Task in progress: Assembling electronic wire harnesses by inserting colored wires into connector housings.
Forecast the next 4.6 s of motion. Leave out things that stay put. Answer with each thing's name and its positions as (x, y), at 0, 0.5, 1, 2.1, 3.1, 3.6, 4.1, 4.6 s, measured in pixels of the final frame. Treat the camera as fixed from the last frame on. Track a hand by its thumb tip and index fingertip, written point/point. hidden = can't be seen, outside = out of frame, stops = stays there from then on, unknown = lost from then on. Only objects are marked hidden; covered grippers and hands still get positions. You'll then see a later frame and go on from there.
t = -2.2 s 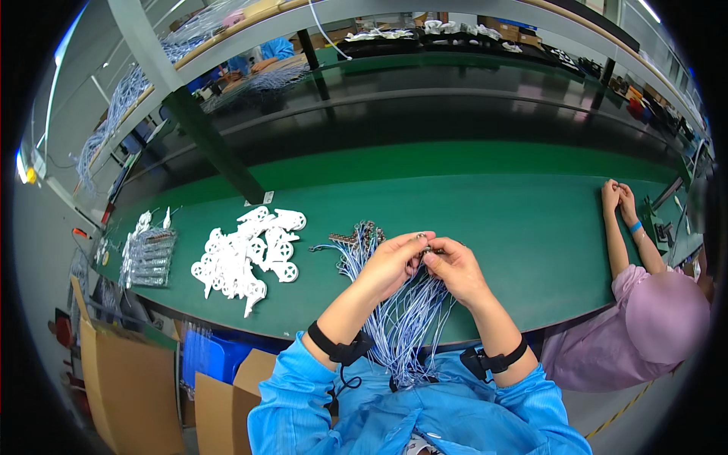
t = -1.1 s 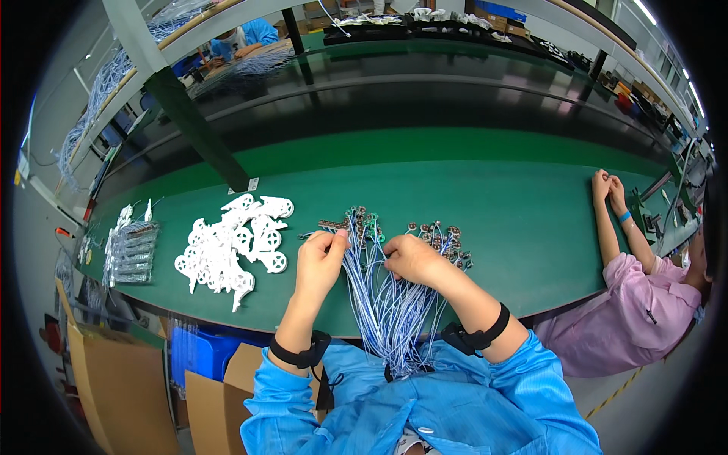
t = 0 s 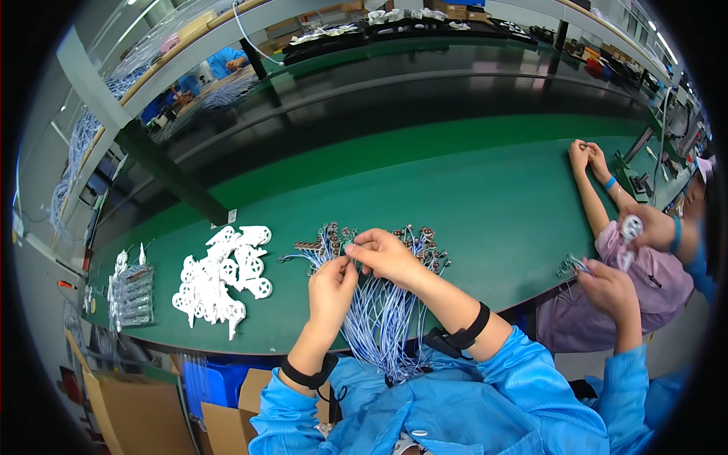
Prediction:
left hand: (351, 264)/(348, 259) (363, 257)/(357, 247) (338, 235)/(344, 221) (357, 245)/(356, 230) (356, 239)/(362, 233) (347, 234)/(346, 229) (312, 267)/(310, 263) (335, 262)/(325, 249)
right hand: (350, 247)/(355, 246) (372, 247)/(366, 242) (384, 251)/(388, 232) (369, 259)/(369, 253) (375, 253)/(379, 245) (395, 241)/(402, 235) (368, 244)/(368, 232) (361, 241)/(366, 232)

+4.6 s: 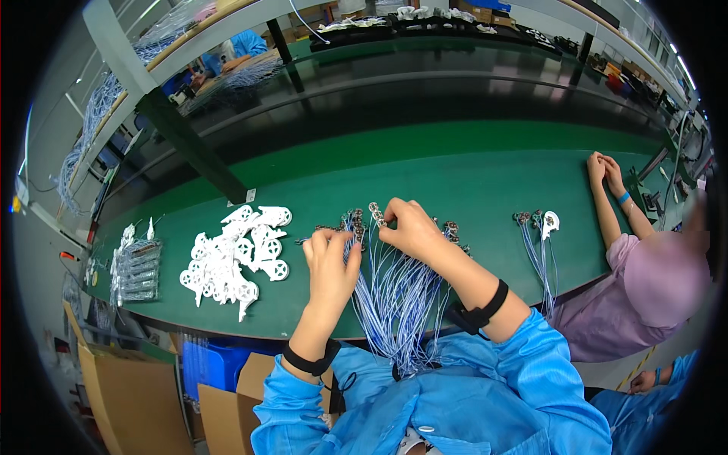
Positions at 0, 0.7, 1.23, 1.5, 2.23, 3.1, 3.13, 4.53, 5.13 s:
left hand: (358, 248)/(349, 234) (386, 223)/(399, 224) (397, 232)/(407, 232) (353, 212)/(348, 199) (355, 243)/(355, 234) (371, 230)/(372, 226) (372, 230)/(373, 227) (321, 224)/(323, 220) (309, 240)/(311, 243)
right hand: (385, 230)/(391, 221) (410, 246)/(408, 231) (411, 253)/(412, 245) (431, 229)/(436, 218) (395, 232)/(392, 225) (380, 256)/(387, 241) (381, 257)/(387, 241) (402, 230)/(411, 218) (344, 228)/(347, 219)

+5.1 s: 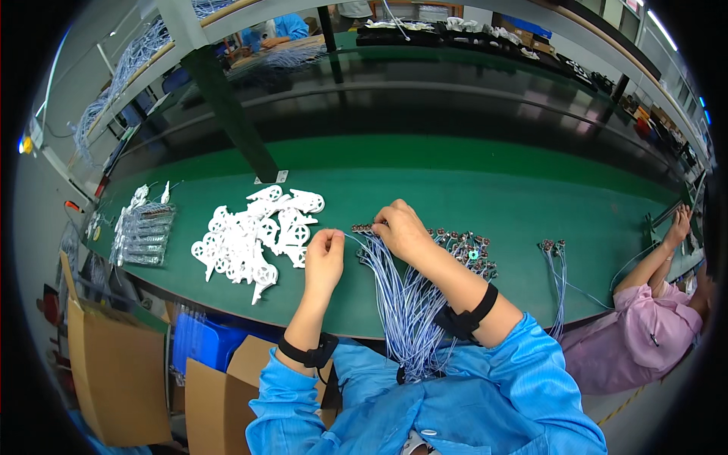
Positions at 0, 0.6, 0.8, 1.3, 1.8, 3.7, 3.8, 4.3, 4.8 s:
large bundle of blue and white wires with round boards: (406, 303) (430, 306) (431, 304) (429, 305) (427, 300) (415, 304) stops
left hand: (340, 233)/(340, 237) (416, 224)/(417, 223) (426, 227)/(419, 221) (429, 231)/(425, 227) (428, 224)/(433, 225) (358, 228)/(362, 226) (355, 229)/(358, 226) (364, 225)/(368, 224) (334, 204)/(336, 205)
right hand: (377, 226)/(380, 218) (441, 243)/(433, 230) (443, 244)/(436, 232) (440, 250)/(437, 238) (448, 243)/(456, 226) (378, 228)/(381, 221) (378, 223)/(381, 217) (402, 239)/(405, 242) (395, 247)/(401, 247)

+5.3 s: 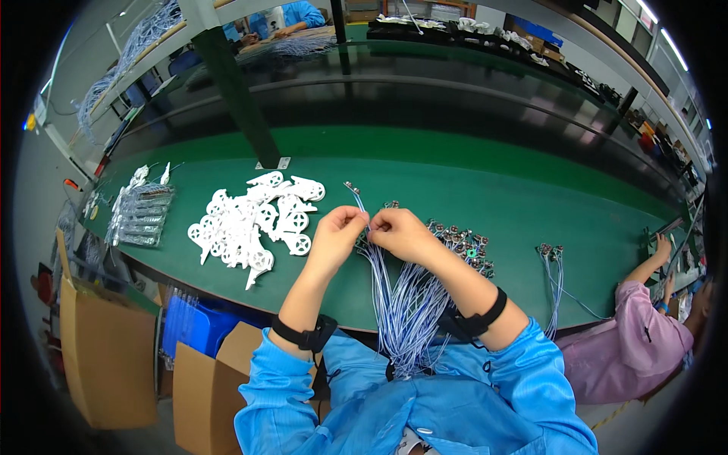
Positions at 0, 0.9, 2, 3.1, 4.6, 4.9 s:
large bundle of blue and white wires with round boards: (406, 298) (436, 294) (406, 298) (420, 291) (425, 295) (426, 295)
left hand: (365, 216)/(367, 216) (458, 229)/(458, 221) (365, 233)/(356, 228) (410, 242)/(405, 226) (434, 247)/(431, 234) (432, 248)/(434, 239)
right hand: (370, 237)/(376, 233) (467, 231)/(465, 204) (379, 220)/(391, 222) (427, 210)/(425, 209) (439, 229)/(435, 227) (446, 233)/(437, 233)

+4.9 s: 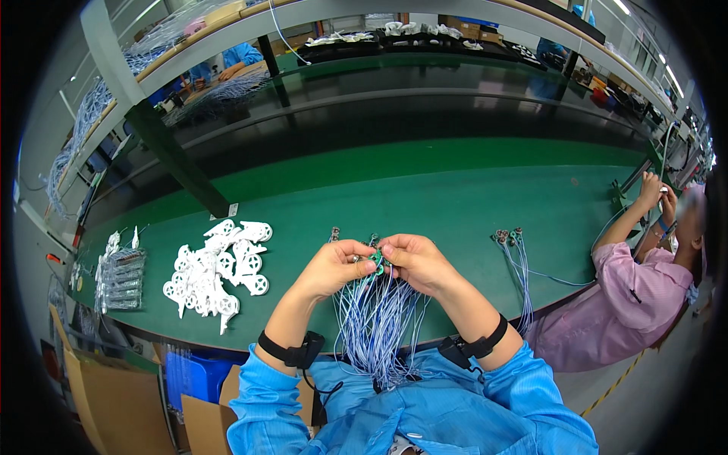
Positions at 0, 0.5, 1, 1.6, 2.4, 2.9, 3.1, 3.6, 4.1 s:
left hand: (373, 264)/(376, 255) (361, 263)/(366, 248) (363, 269)/(367, 260) (363, 271)/(363, 252) (355, 268)/(357, 252) (361, 274)/(361, 255) (357, 272)/(356, 260) stops
right hand: (384, 247)/(377, 248) (388, 259)/(392, 241) (373, 253)/(369, 250) (367, 263)/(369, 255) (380, 272)/(380, 264) (364, 268)/(364, 264) (368, 265)/(367, 265) (373, 268)/(386, 245) (365, 270)/(364, 268)

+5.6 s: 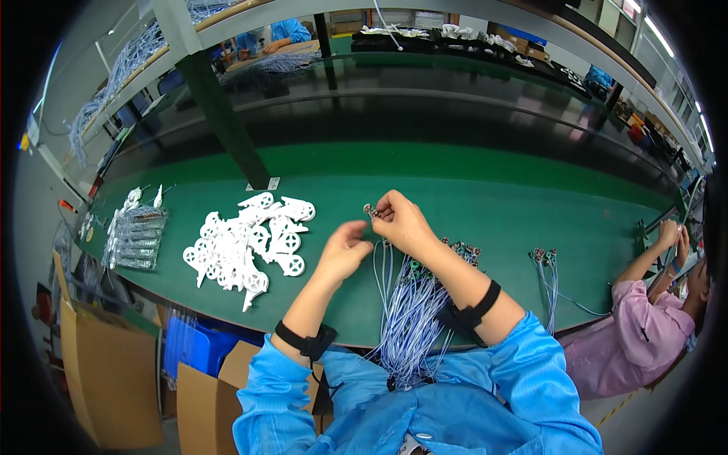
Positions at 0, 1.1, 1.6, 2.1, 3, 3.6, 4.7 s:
large bundle of blue and white wires with round boards: (409, 307) (417, 310) (397, 303) (402, 300) (391, 293) (400, 297) (400, 297)
small bundle of blue and white wires: (551, 290) (551, 290) (551, 290) (551, 290) (551, 290) (542, 275) (502, 264)
left hand: (367, 238)/(364, 223) (343, 278)/(343, 274) (405, 289)/(392, 262) (376, 374)/(360, 361) (405, 390)/(400, 391) (392, 356)/(391, 350) (289, 379)/(289, 384)
right hand: (375, 221)/(379, 212) (471, 283)/(479, 274) (404, 261)/(433, 233) (431, 387)/(443, 354) (541, 322)/(549, 315) (540, 283)/(547, 279) (502, 219)/(506, 226)

